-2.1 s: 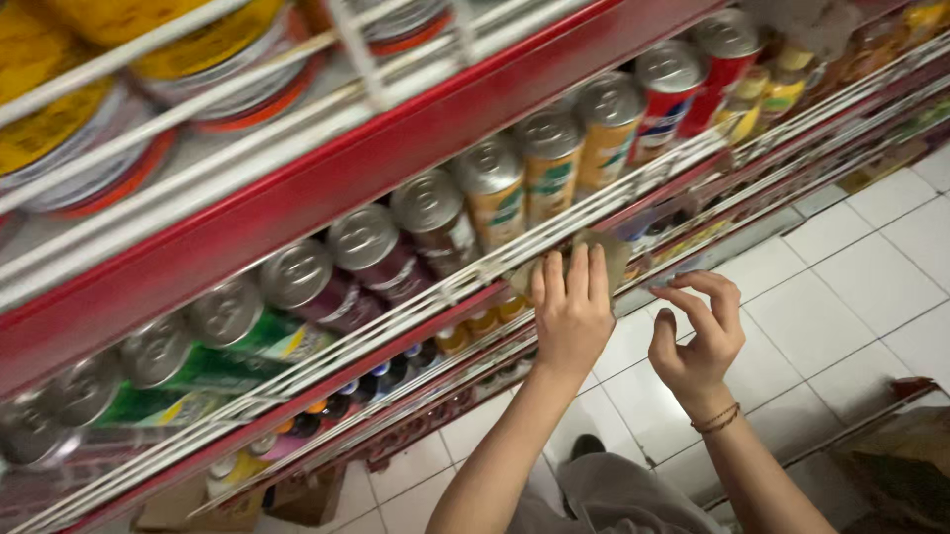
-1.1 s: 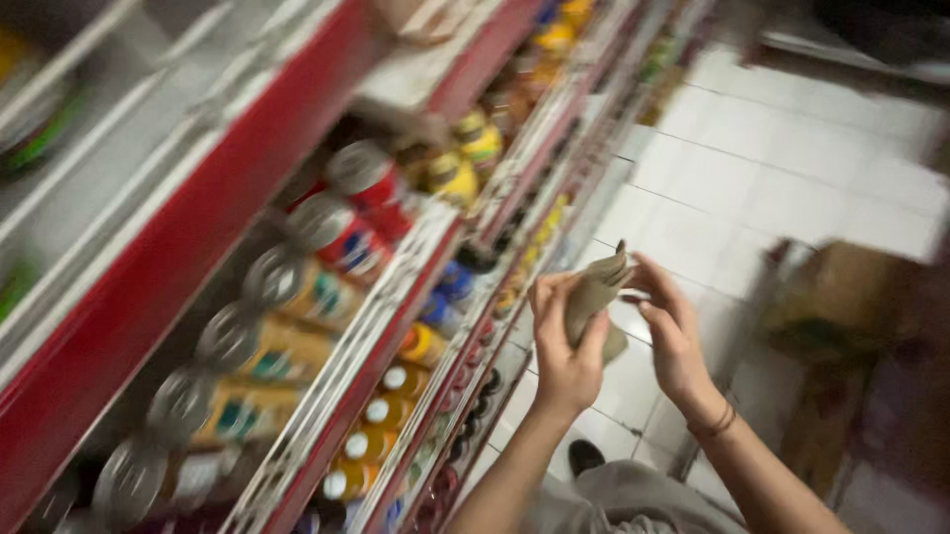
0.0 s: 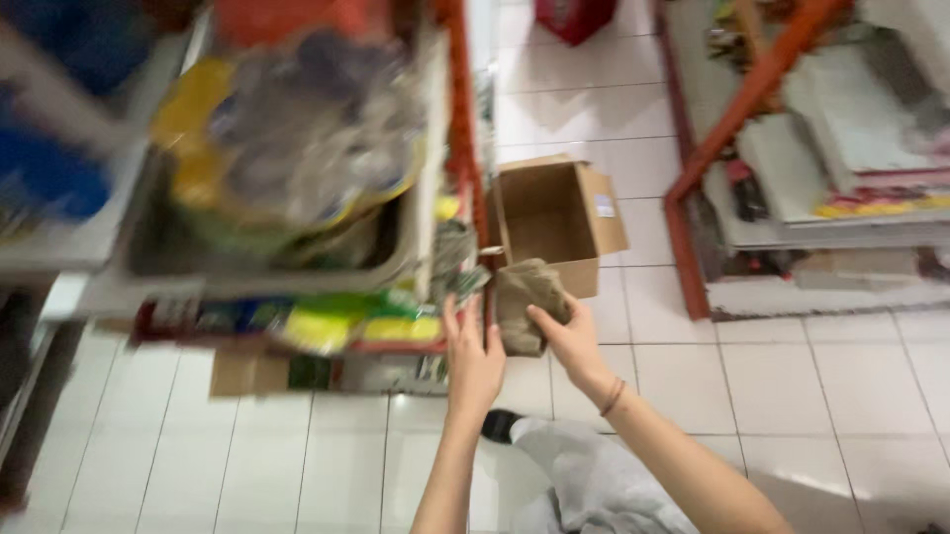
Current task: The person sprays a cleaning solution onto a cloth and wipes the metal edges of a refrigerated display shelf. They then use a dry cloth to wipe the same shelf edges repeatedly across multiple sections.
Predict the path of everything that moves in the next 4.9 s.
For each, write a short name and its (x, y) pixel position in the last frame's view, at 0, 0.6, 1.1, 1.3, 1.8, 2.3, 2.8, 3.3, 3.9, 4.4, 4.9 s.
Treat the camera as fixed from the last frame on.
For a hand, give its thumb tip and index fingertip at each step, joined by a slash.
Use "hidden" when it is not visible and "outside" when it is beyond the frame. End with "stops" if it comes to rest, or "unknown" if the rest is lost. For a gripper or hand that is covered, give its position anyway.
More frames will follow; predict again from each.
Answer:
plain olive-brown cloth: (528, 303) (728, 294) (684, 295) (664, 281) (560, 256) (526, 200) (515, 174) (539, 219) (539, 219) hidden hidden
green checkered cloth: (457, 264) (457, 264) (500, 322) (515, 348) (511, 351) (494, 357) (485, 357) (471, 358) (465, 406) (464, 432) outside
left hand: (492, 330)/(474, 299) (567, 319)/(534, 305) (580, 362)/(578, 347) (591, 356)/(588, 347) (530, 321)/(519, 291) (509, 337)/(497, 311) (503, 320)/(486, 298) (486, 331)/(459, 310) (447, 464)/(416, 448) outside outside
right hand: (530, 310)/(532, 295) (633, 303)/(631, 288) (608, 295)/(597, 284) (603, 289)/(567, 290) (542, 281)/(522, 291) (511, 235)/(507, 233) (491, 226)/(503, 213) (521, 236)/(531, 235) (492, 369)/(464, 357) (475, 511)/(441, 512) outside

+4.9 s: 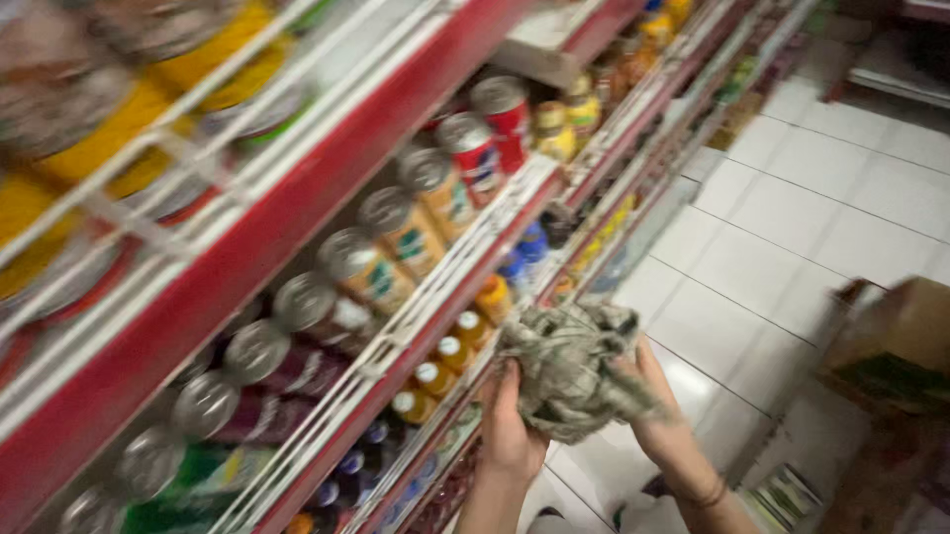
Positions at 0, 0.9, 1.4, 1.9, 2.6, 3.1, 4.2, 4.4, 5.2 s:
green checkered cloth: (574, 368) outside (283, 166) outside (221, 232) outside outside outside outside
left hand: (513, 365)/(532, 346) (120, 420)/outside (322, 171)/(326, 81) (597, 43)/outside (268, 250)/(287, 149) (55, 486)/outside outside outside outside
right hand: (618, 362)/(610, 324) (379, 321)/(348, 273) (479, 132)/(453, 108) (652, 28)/(631, 13) (435, 161)/(419, 141) (42, 485)/(35, 445) outside outside outside

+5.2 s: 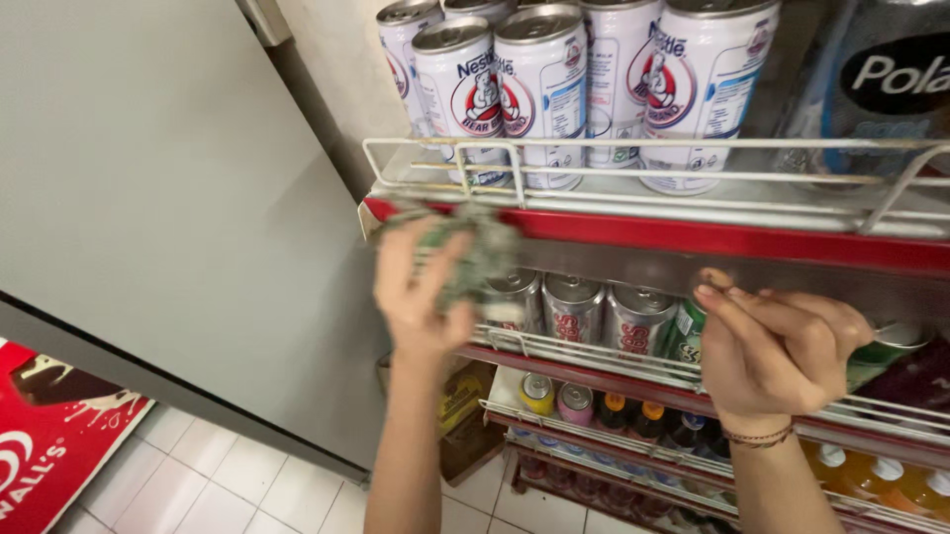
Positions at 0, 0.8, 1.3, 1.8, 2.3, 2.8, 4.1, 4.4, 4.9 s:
green checkered cloth: (457, 255) (820, 290) outside outside hidden hidden outside outside outside
left hand: (478, 277)/(465, 226) (831, 300)/outside outside outside unknown
right hand: (704, 288)/(703, 292) (924, 366)/(922, 346) outside outside unknown

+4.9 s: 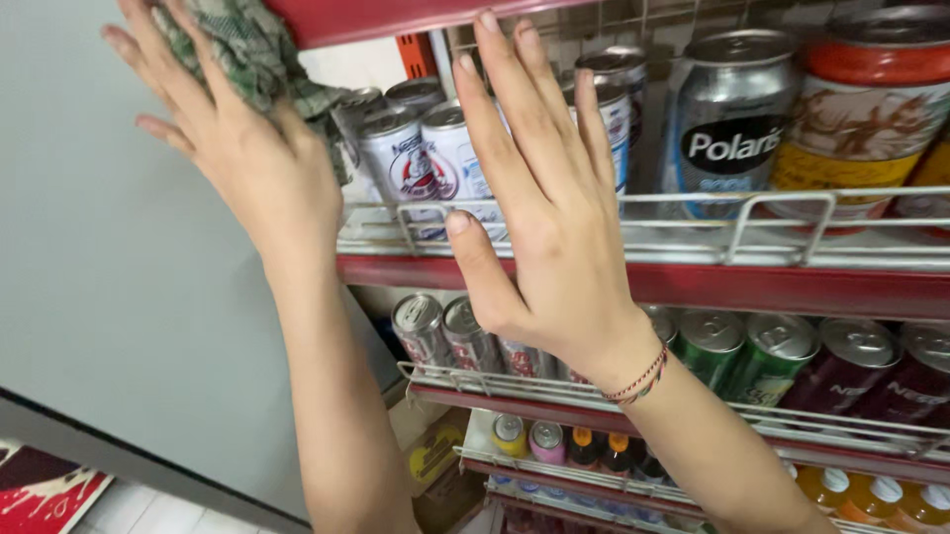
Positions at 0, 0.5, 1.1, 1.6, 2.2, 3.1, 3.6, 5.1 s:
green checkered cloth: (249, 62) (386, 353) (538, 396) (585, 407) (644, 407) outside outside (655, 409)
left hand: (266, 120)/(184, 11) (421, 398)/(338, 356) (561, 398)/(559, 374) (606, 423)/(607, 405) (662, 434)/(684, 418) outside outside (646, 420)/(678, 407)
right hand: (458, 213)/(462, 60) (606, 386)/(611, 334) (612, 412)/(605, 395) (638, 425)/(634, 412) (710, 438)/(706, 426) outside outside (772, 466)/(766, 453)

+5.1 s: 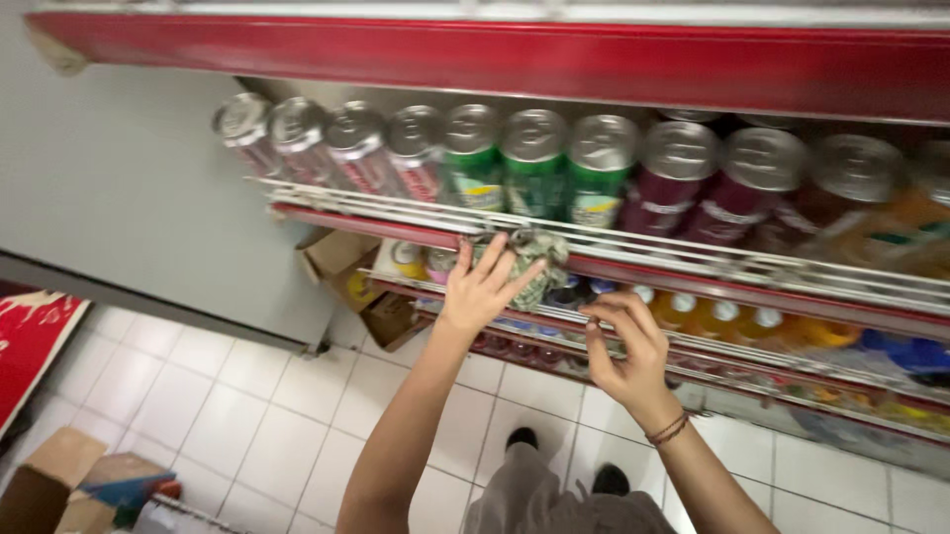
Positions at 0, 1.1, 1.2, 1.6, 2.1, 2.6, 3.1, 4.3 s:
green checkered cloth: (520, 264) (417, 269) (411, 270) (382, 268) (366, 261) (396, 269) (419, 276) (655, 307)
left hand: (512, 275)/(541, 262) (432, 279)/(438, 247) (427, 276)/(437, 246) (409, 280)/(399, 240) (387, 273)/(384, 233) (407, 275)/(421, 242) (428, 286)/(438, 262) (680, 314)/(718, 294)
right hand: (593, 322)/(588, 310) (481, 309)/(471, 266) (484, 306)/(470, 266) (483, 300)/(461, 260) (485, 302)/(465, 261) (485, 305)/(468, 264) (483, 306)/(467, 267) (747, 380)/(758, 352)

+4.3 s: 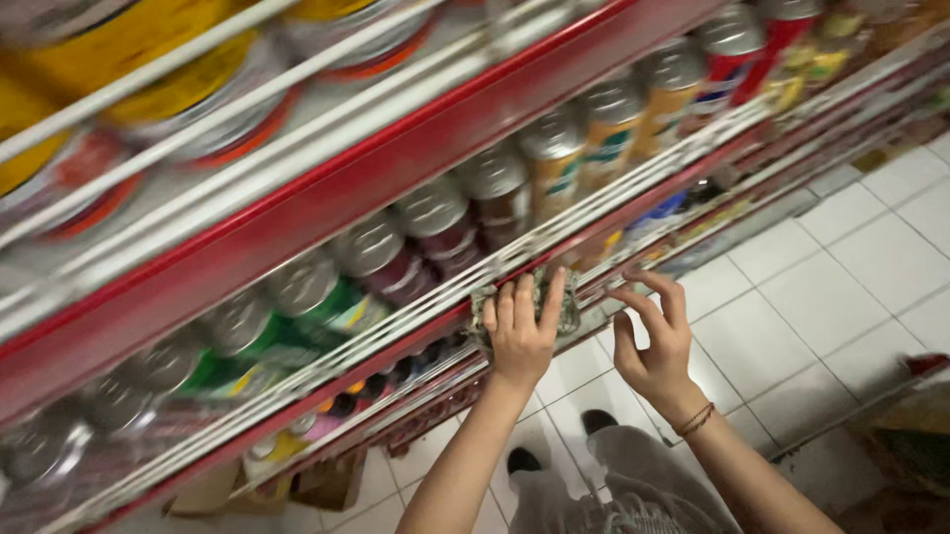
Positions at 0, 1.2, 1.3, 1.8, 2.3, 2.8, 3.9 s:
green checkered cloth: (524, 310) (830, 199) (884, 210) (937, 435) outside outside outside
left hand: (545, 301)/(557, 267) (834, 207)/(882, 185) (879, 225)/(941, 203) outside outside outside outside
right hand: (623, 314)/(613, 291) (850, 329)/(860, 305) (858, 342)/(878, 315) outside/(925, 426) outside outside outside

